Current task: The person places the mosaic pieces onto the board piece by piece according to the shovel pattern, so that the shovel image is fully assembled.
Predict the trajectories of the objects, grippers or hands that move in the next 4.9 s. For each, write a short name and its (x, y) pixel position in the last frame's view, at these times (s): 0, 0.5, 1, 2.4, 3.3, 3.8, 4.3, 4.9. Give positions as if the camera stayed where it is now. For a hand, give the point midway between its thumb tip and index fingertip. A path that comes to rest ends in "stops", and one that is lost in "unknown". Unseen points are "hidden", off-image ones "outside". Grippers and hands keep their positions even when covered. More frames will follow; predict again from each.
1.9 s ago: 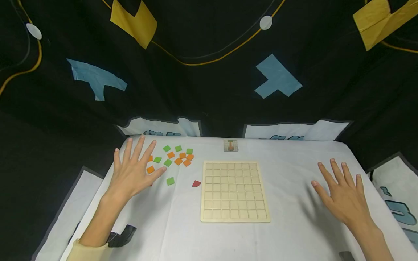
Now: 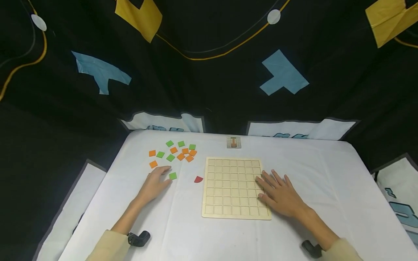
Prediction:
green square tile: (173, 176) (173, 175) (175, 174) (232, 161) (226, 162) stops
left hand: (166, 173) (168, 174) (171, 173) (227, 160) (221, 161) (222, 161) (207, 156) (166, 155)

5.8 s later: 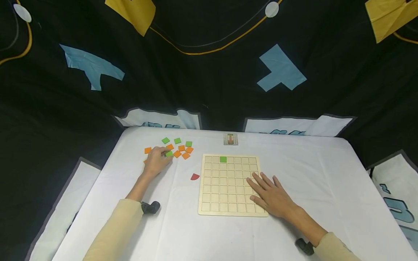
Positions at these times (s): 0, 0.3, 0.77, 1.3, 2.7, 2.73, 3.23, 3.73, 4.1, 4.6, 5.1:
green square tile: (169, 154) (186, 152) (216, 159) (229, 158) stops
green square tile: (156, 152) (156, 152) (156, 152) (156, 152) (156, 152) (156, 152) (156, 152) (155, 152) (155, 152) (166, 148) (207, 154)
left hand: (167, 153) (183, 152) (213, 158) (226, 158) (207, 154) (204, 153) (161, 148) (151, 152) (150, 152) (164, 148) (203, 154)

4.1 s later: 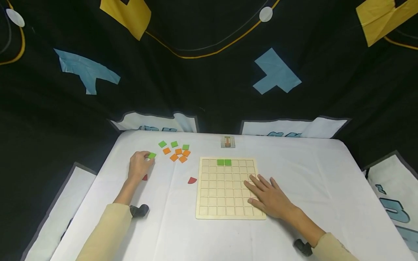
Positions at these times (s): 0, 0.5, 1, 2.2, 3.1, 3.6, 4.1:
green square tile: (152, 156) (163, 151) (204, 156) (235, 162) stops
left hand: (147, 156) (161, 151) (200, 157) (230, 162) (227, 159) (196, 150) (169, 155)

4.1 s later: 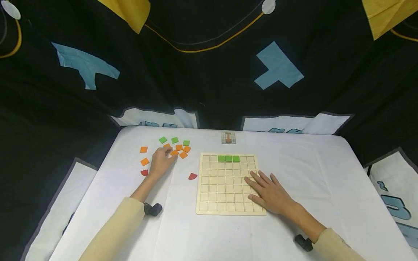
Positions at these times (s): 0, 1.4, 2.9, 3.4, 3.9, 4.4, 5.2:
orange square tile: (174, 153) (215, 161) (228, 166) stops
left hand: (170, 151) (211, 160) (224, 164) (224, 165) (223, 164) (223, 164) (194, 151)

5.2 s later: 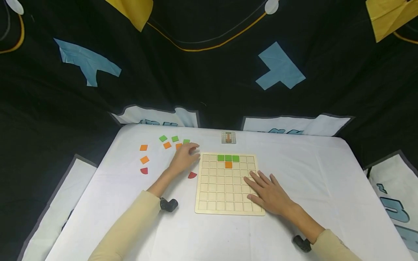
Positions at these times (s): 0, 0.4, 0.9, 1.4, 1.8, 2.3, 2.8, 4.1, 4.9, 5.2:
orange square tile: (167, 145) (167, 145) (167, 145) (169, 144) (195, 152) (218, 166) (228, 172) stops
left hand: (194, 150) (164, 145) (162, 145) (167, 145) (191, 152) (214, 166) (223, 171) stops

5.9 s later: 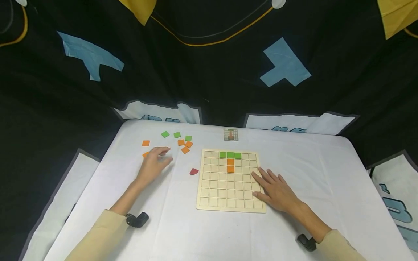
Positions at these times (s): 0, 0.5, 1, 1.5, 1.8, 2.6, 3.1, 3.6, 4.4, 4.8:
orange square tile: (145, 154) (145, 154) (147, 155) (172, 153) (193, 157) (230, 177) stops
left hand: (167, 154) (142, 155) (142, 155) (166, 153) (187, 157) (224, 177) stops

